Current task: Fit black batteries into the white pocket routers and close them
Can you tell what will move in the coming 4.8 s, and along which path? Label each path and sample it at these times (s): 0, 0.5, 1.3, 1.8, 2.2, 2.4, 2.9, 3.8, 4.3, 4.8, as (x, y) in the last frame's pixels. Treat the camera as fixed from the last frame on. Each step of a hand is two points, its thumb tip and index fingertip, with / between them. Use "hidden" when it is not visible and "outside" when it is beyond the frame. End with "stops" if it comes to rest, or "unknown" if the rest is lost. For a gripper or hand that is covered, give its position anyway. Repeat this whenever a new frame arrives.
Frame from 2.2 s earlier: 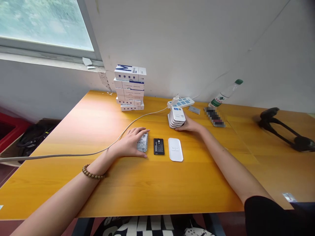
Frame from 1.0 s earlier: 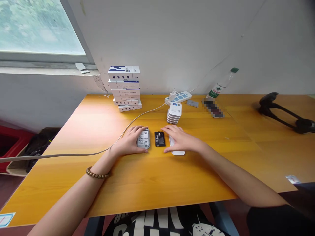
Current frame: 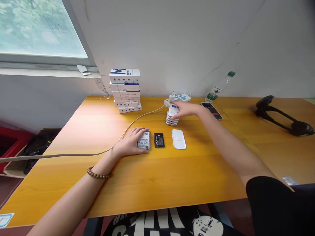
white pocket router: (174, 110) (167, 134) (159, 145) (158, 146) (159, 146) (157, 147) (160, 157) (166, 170) stops
white router back cover: hidden hidden hidden hidden hidden (162, 140) (168, 147) (177, 138) stops
left hand: (147, 152)/(149, 130) (146, 152)/(149, 130) (161, 160)/(158, 137) (160, 159)/(160, 141) (160, 160)/(160, 141) (160, 163)/(157, 140) (159, 173)/(167, 148) (161, 186)/(165, 169) (164, 192)/(167, 169) (163, 192)/(169, 169)
right hand: (171, 118)/(168, 103) (170, 147)/(162, 124) (161, 163)/(159, 142) (163, 161)/(160, 135) (164, 160)/(160, 134) (167, 148)/(161, 136) (168, 147)/(166, 140) (184, 139)/(184, 138) (179, 137)/(177, 134) (173, 138)/(168, 131)

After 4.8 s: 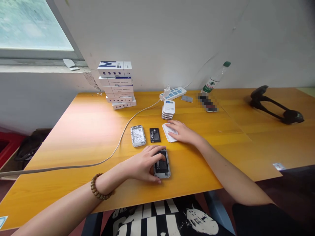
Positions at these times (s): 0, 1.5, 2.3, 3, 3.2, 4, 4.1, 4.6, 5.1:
white pocket router: (162, 164) (161, 161) (161, 161) (151, 142) (140, 132) stops
black battery: (162, 163) (161, 160) (160, 159) (157, 151) (159, 130) (155, 135) (154, 134) (155, 134) (158, 132)
left hand: (160, 185)/(165, 162) (160, 183)/(166, 151) (160, 180)/(162, 146) (150, 155)/(148, 134) (141, 144)/(137, 122) (140, 147)/(139, 124) stops
right hand: (169, 133)/(164, 125) (168, 130)/(167, 124) (158, 149)/(160, 151) (160, 154)/(161, 152) (160, 129)/(161, 124) (154, 143)/(147, 128) (155, 142)/(147, 129) (156, 142)/(148, 129) (159, 139)/(151, 127)

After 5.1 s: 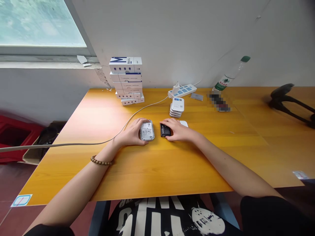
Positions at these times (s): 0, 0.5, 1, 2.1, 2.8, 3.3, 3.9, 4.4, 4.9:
white pocket router: (178, 104) (178, 104) (178, 106) (162, 135) (160, 140) (159, 142) (158, 140) (162, 149) (162, 154)
left hand: (147, 142)/(150, 122) (147, 142)/(150, 122) (146, 142)/(150, 122) (166, 155)/(161, 124) (165, 155)/(158, 129) (165, 157)/(159, 137) (165, 156)/(155, 137) (165, 165)/(165, 143) (163, 175)/(170, 150)
right hand: (166, 137)/(158, 124) (165, 137)/(158, 123) (173, 112)/(168, 104) (161, 155)/(164, 134) (166, 154)/(159, 126) (165, 158)/(160, 126) (162, 156)/(161, 126) (163, 150)/(156, 131) (176, 125)/(175, 117)

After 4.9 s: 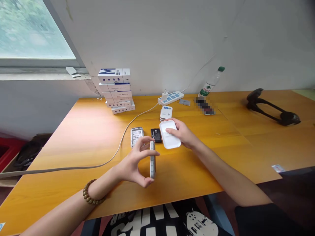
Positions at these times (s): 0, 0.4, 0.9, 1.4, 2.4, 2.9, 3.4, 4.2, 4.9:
white pocket router: (153, 160) (161, 172) (162, 171) (162, 170) (162, 163) (161, 161) (161, 161) (161, 161) (137, 129)
white router back cover: (170, 134) (175, 128) (176, 133) (174, 136) stops
black battery: hidden (163, 171) (162, 169) (162, 169) (161, 161) (160, 159) (161, 159) (161, 162) (157, 131)
left hand: (154, 182)/(159, 156) (156, 194)/(164, 169) (152, 186)/(164, 164) (152, 185)/(166, 162) (160, 179)/(160, 152) (160, 176)/(158, 151) (160, 177)/(157, 150) (161, 177)/(158, 150) (138, 140)/(129, 123)
right hand: (164, 130)/(164, 122) (176, 124)/(174, 118) (174, 125)/(169, 123) (172, 133)/(167, 125) (161, 149)/(160, 153) (161, 150)/(160, 153) (161, 148)/(159, 151) (164, 163)/(163, 156) (156, 125)/(151, 124)

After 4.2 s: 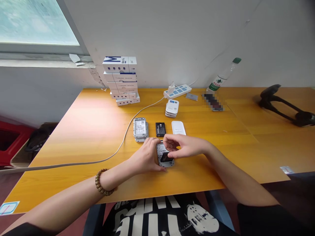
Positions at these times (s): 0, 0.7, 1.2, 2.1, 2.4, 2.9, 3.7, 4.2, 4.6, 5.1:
white pocket router: (165, 155) (142, 122) (142, 124) (142, 124) (142, 124) (140, 124) (140, 126) (142, 127) stops
black battery: (166, 157) (161, 126) (159, 129) (159, 129) (157, 129) (152, 137) stops
left hand: (164, 170)/(162, 144) (143, 133)/(134, 115) (144, 133)/(137, 118) (144, 133)/(138, 118) (144, 134)/(138, 117) (141, 133)/(134, 114) (139, 139)/(139, 115) (141, 141)/(140, 115) (143, 143)/(142, 116) (142, 142)/(140, 114)
right hand: (169, 158)/(168, 151) (162, 119)/(156, 118) (161, 138)/(155, 122) (162, 137)/(154, 122) (158, 137)/(153, 117) (144, 136)/(135, 110) (147, 138)/(134, 115) (148, 139)/(134, 115) stops

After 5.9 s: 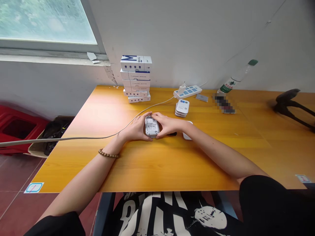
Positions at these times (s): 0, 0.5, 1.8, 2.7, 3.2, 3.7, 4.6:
white pocket router: (183, 106) (183, 106) (182, 106) (169, 134) (170, 137) (169, 137) (173, 145)
left hand: (152, 140)/(152, 112) (152, 139)/(153, 112) (151, 139)/(151, 111) (174, 154)/(167, 118) (175, 156)/(168, 122) (175, 155)/(167, 122) (178, 164)/(176, 128)
right hand: (156, 138)/(145, 115) (157, 139)/(147, 113) (179, 114)/(176, 98) (174, 150)/(171, 121) (176, 153)/(171, 122) (175, 154)/(172, 125) (175, 152)/(163, 138)

